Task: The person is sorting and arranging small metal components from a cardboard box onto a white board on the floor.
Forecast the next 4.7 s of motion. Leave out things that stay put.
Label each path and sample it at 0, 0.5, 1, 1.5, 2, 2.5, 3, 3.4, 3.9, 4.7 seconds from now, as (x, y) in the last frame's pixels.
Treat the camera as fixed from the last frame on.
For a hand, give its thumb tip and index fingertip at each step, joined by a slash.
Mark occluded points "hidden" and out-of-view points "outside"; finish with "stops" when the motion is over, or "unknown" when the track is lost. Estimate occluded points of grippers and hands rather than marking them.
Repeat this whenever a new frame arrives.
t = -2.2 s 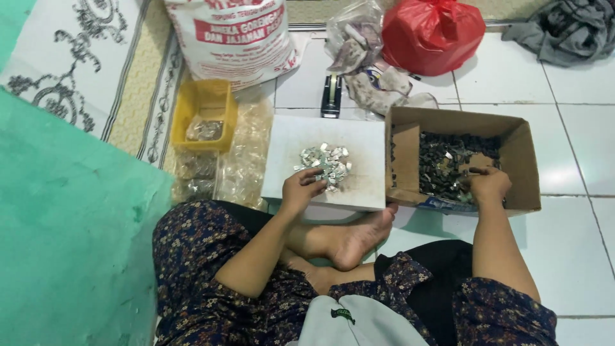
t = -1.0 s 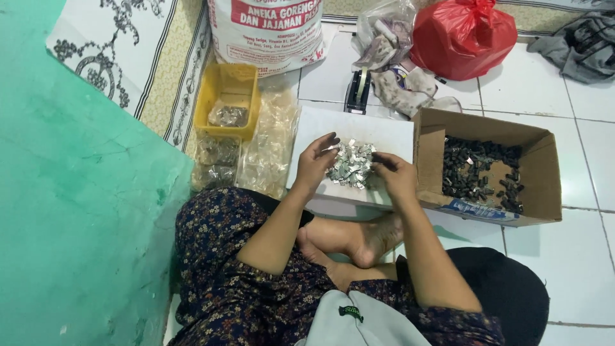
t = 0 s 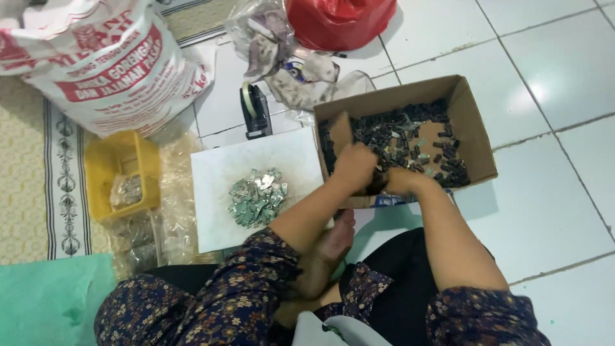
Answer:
bunch of small silver metal plates: hidden hidden hidden hidden hidden hidden hidden hidden (390, 155) (295, 202)
left hand: (365, 165)/(366, 165) (350, 175)/(351, 172) (371, 159)/(369, 160) (372, 162)/(376, 152) (372, 165)/(373, 157) (369, 164)/(370, 162) (375, 159)/(375, 159) (375, 159)/(377, 158) (379, 157)/(383, 152) (297, 212)/(291, 200)
right hand: (388, 193)/(384, 191) (400, 161)/(399, 152) (390, 175)/(391, 162) (405, 154)/(403, 147) (398, 169)/(402, 160) (390, 169)/(387, 158) (390, 167)/(394, 160) (396, 163)/(394, 156) (398, 162)/(398, 156) (308, 207)/(302, 193)

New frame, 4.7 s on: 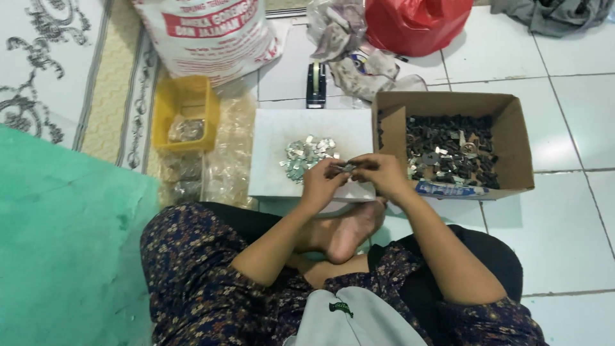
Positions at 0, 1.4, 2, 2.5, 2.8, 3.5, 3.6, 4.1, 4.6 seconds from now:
left hand: (348, 175)/(344, 164) (388, 162)/(397, 151) (412, 163)/(414, 160) (416, 162)/(417, 159) (420, 157)/(423, 152) (425, 150)/(429, 145) (424, 150)/(429, 144) (426, 146)/(430, 143) (422, 152)/(428, 146)
right hand: (357, 174)/(354, 161) (448, 166)/(447, 158) (451, 168)/(451, 170) (465, 165)/(469, 169) (450, 155)/(448, 147) (443, 154)/(447, 148) (444, 153)/(446, 147) (444, 154)/(445, 149) (440, 159)/(439, 154)

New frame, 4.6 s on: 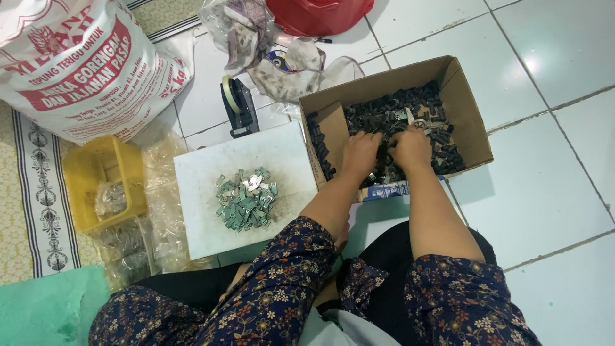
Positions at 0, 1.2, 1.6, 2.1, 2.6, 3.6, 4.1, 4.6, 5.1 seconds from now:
bunch of small silver metal plates: hidden (385, 142) (368, 152) (342, 169) (308, 190) (219, 219) (236, 213) hidden hidden
left hand: (372, 147)/(377, 139) (373, 138)/(373, 139) (373, 136)/(373, 140) (382, 139)/(381, 137) (309, 195)/(308, 183) (221, 223)/(218, 210) (228, 230)/(227, 219) (246, 204)/(247, 195) (387, 171)/(390, 162)
right hand: (393, 149)/(392, 144) (393, 144)/(393, 141) (392, 138)/(394, 144) (392, 140)/(394, 139) (363, 146)/(363, 142) (250, 209)/(250, 187) (247, 199)/(250, 191) (313, 164)/(316, 159) (414, 153)/(416, 148)

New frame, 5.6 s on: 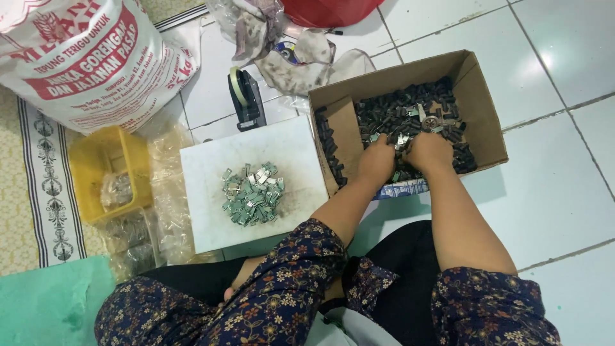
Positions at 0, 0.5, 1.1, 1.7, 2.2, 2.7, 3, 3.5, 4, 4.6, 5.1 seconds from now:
bunch of small silver metal plates: hidden hidden hidden (396, 136) (395, 138) (395, 141) (395, 135) (392, 138) (392, 135) (390, 129) (372, 139)
left hand: (385, 154)/(385, 152) (385, 150)/(385, 148) (387, 148)/(390, 144) (387, 144)/(385, 142) (384, 143)/(387, 137) (387, 137)/(388, 136) (383, 140)/(383, 132) (384, 136)/(381, 131) (387, 132)/(383, 126) (390, 132)/(384, 125) (366, 145)/(360, 136)
right hand: (413, 153)/(415, 155) (414, 148)/(415, 144) (409, 141)/(417, 138) (407, 142)/(408, 133) (399, 146)/(401, 135) (404, 135)/(409, 132) (404, 136)/(406, 133) (400, 131)/(403, 122) (391, 124)/(397, 121) (408, 140)/(411, 135) (384, 134)/(391, 129)

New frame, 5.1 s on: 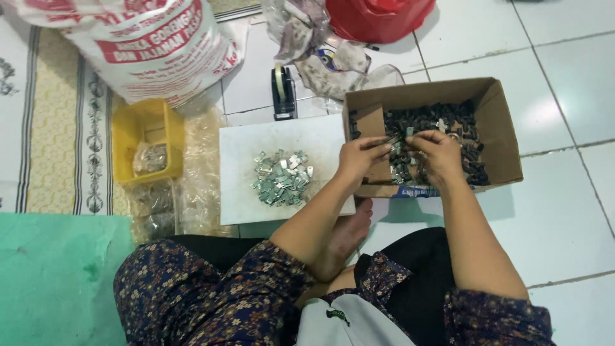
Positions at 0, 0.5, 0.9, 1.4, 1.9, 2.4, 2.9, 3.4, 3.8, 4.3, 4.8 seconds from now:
bunch of small silver metal plates: (397, 144) (296, 173) (283, 177) hidden hidden hidden hidden hidden hidden hidden hidden
left hand: (393, 147)/(386, 140) (292, 186)/(286, 170) (254, 180)/(254, 163) (254, 180)/(251, 161) (386, 166)/(394, 157) (399, 156)/(398, 156) (404, 159)/(404, 156) (404, 146)/(409, 141) (403, 154)/(410, 149) (406, 155)/(407, 155) (405, 153)/(404, 155)
right hand: (409, 140)/(415, 138) (301, 178)/(304, 161) (302, 181)/(306, 168) (401, 160)/(405, 147) (434, 161)/(441, 162) (429, 158)/(432, 161) (430, 152)/(431, 146) (422, 161)/(419, 158) (426, 159)/(423, 155) (426, 157)/(422, 153) (420, 158)/(419, 155)

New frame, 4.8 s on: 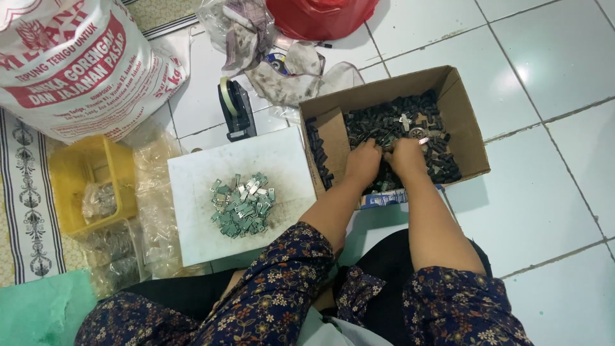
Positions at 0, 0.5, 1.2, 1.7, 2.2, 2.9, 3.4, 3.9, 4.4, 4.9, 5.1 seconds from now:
bunch of small silver metal plates: hidden (369, 149) (233, 207) hidden hidden hidden hidden hidden hidden hidden hidden
bunch of small silver metal plates: hidden hidden hidden hidden hidden hidden (383, 138) (368, 133) (367, 139) (363, 153) (359, 153)
left hand: (374, 153)/(373, 155) (360, 148)/(359, 142) (223, 222)/(218, 208) (252, 199)/(249, 185) (378, 170)/(379, 167) (376, 159)/(378, 161) (378, 138)/(379, 129) (367, 133)/(363, 125) (365, 140)/(361, 131) (360, 154)/(359, 146) (357, 153)/(356, 145)
right hand: (391, 156)/(390, 152) (378, 147)/(377, 142) (249, 203)/(247, 198) (379, 159)/(378, 148) (403, 163)/(400, 157) (408, 159)/(403, 153) (390, 138)/(399, 124) (378, 145)/(382, 141) (379, 162)/(373, 156) (379, 162)/(377, 156) (380, 156)/(381, 150)

